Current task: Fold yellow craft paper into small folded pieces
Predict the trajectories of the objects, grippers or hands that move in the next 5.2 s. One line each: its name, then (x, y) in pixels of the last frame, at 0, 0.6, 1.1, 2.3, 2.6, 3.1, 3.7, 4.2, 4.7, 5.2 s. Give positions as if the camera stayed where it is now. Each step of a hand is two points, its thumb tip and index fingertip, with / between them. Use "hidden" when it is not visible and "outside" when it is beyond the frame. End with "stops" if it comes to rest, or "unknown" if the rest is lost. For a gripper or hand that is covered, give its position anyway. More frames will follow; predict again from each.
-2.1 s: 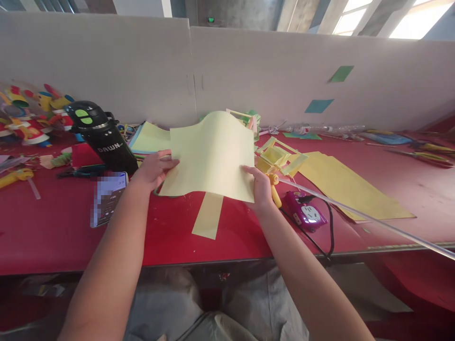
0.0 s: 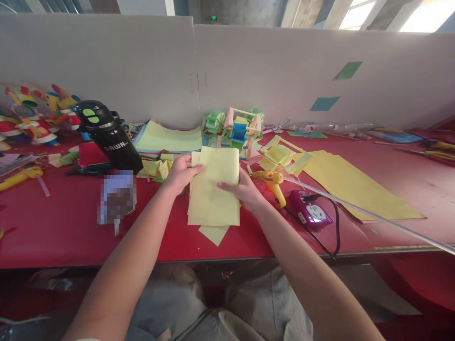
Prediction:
yellow craft paper sheet: (215, 187) (219, 188) (220, 190) (220, 190) (214, 187) (211, 190) (210, 193) (210, 196) stops
left hand: (210, 165)/(205, 159) (209, 162)/(204, 157) (210, 165)/(206, 156) (205, 160)/(204, 159) (198, 159)/(198, 161) (197, 159)/(196, 161) (201, 161)/(197, 162) (204, 164)/(197, 163) stops
right hand: (220, 181)/(222, 166) (225, 176)/(230, 168) (225, 175)/(229, 169) (224, 178)/(228, 169) (230, 170)/(233, 172) (235, 166)/(234, 173) (239, 164)/(236, 166) (240, 163)/(238, 169) stops

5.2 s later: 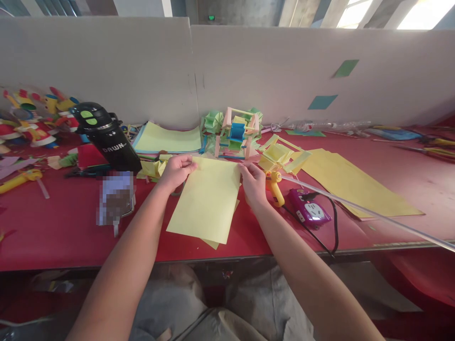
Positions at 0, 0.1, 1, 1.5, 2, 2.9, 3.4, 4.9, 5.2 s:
yellow craft paper sheet: (207, 199) (208, 200) (211, 220) (205, 214) (207, 219) (202, 210) (200, 205) (183, 178) (189, 175)
left hand: (204, 166)/(196, 165) (204, 166)/(196, 165) (213, 171)/(215, 167) (203, 164)/(205, 166) (211, 168)/(211, 170) (199, 160)/(200, 163) (191, 157)/(193, 160) (179, 153)/(181, 158) (176, 146)/(177, 150)
right hand: (240, 164)/(237, 169) (241, 163)/(239, 172) (219, 178)/(219, 185) (219, 183)/(218, 190) (216, 179)/(216, 185) (218, 186)/(221, 192) (219, 188)/(220, 192) (220, 179)/(220, 182) (212, 181)/(213, 184)

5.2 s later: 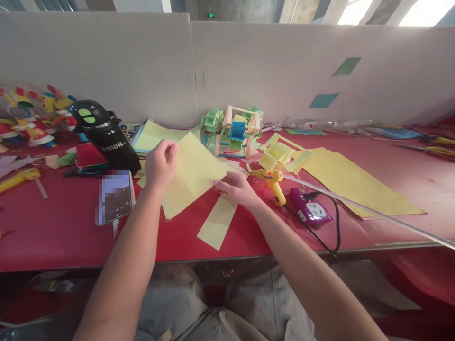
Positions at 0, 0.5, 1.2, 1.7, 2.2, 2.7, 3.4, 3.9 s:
yellow craft paper sheet: (189, 174) (203, 177) (211, 179) (199, 190) stops
left hand: (176, 145)/(176, 149) (190, 156)/(188, 153) (207, 165)/(204, 154) (190, 169)/(203, 164) unknown
right hand: (212, 180)/(214, 183) (221, 171)/(217, 179) (229, 169)/(227, 169) (231, 179)/(228, 171) (227, 184)/(235, 189) (230, 184)/(235, 191) (231, 180)/(238, 187) (231, 177)/(232, 180)

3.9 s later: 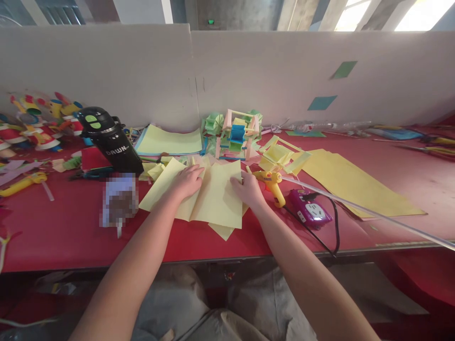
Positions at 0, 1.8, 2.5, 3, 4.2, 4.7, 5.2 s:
yellow craft paper sheet: (199, 194) (234, 158) (205, 156) (215, 164) (212, 210) stops
left hand: (199, 177)/(204, 169) (226, 209)/(224, 158) (182, 139)/(182, 139) (185, 132)/(183, 134) (207, 189)/(212, 181) stops
right hand: (232, 179)/(233, 182) (264, 153)/(241, 148) (220, 190)/(234, 149) (250, 162)/(246, 171) (253, 196)/(257, 206) (251, 195)/(258, 208) (254, 200)/(258, 208)

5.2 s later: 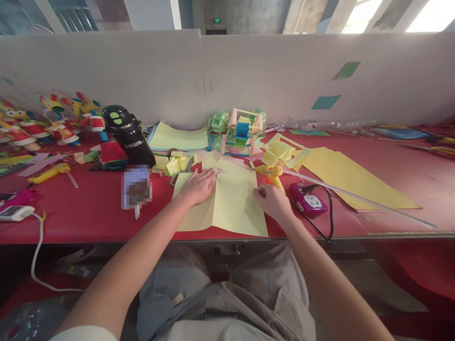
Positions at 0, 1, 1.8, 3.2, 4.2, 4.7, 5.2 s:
left hand: (214, 181)/(217, 172) (215, 187)/(218, 178) (214, 185)/(220, 179) (213, 186)/(218, 180) (215, 181)/(212, 182) stops

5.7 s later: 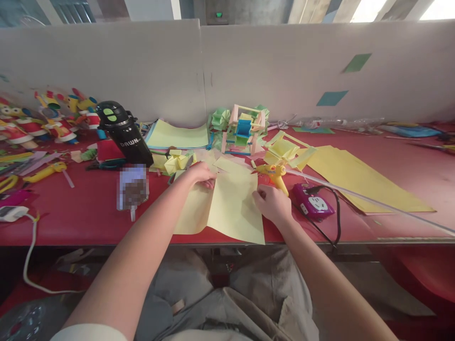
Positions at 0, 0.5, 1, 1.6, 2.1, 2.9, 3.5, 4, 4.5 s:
yellow craft paper sheet: (216, 203) (216, 203) (216, 203) (215, 203) (213, 196) (213, 197) (214, 194) stops
left hand: (217, 180)/(216, 183) (216, 181)/(216, 183) (211, 185)/(216, 184) (210, 187)/(217, 179) (208, 184)/(213, 181) (208, 188)/(212, 177) stops

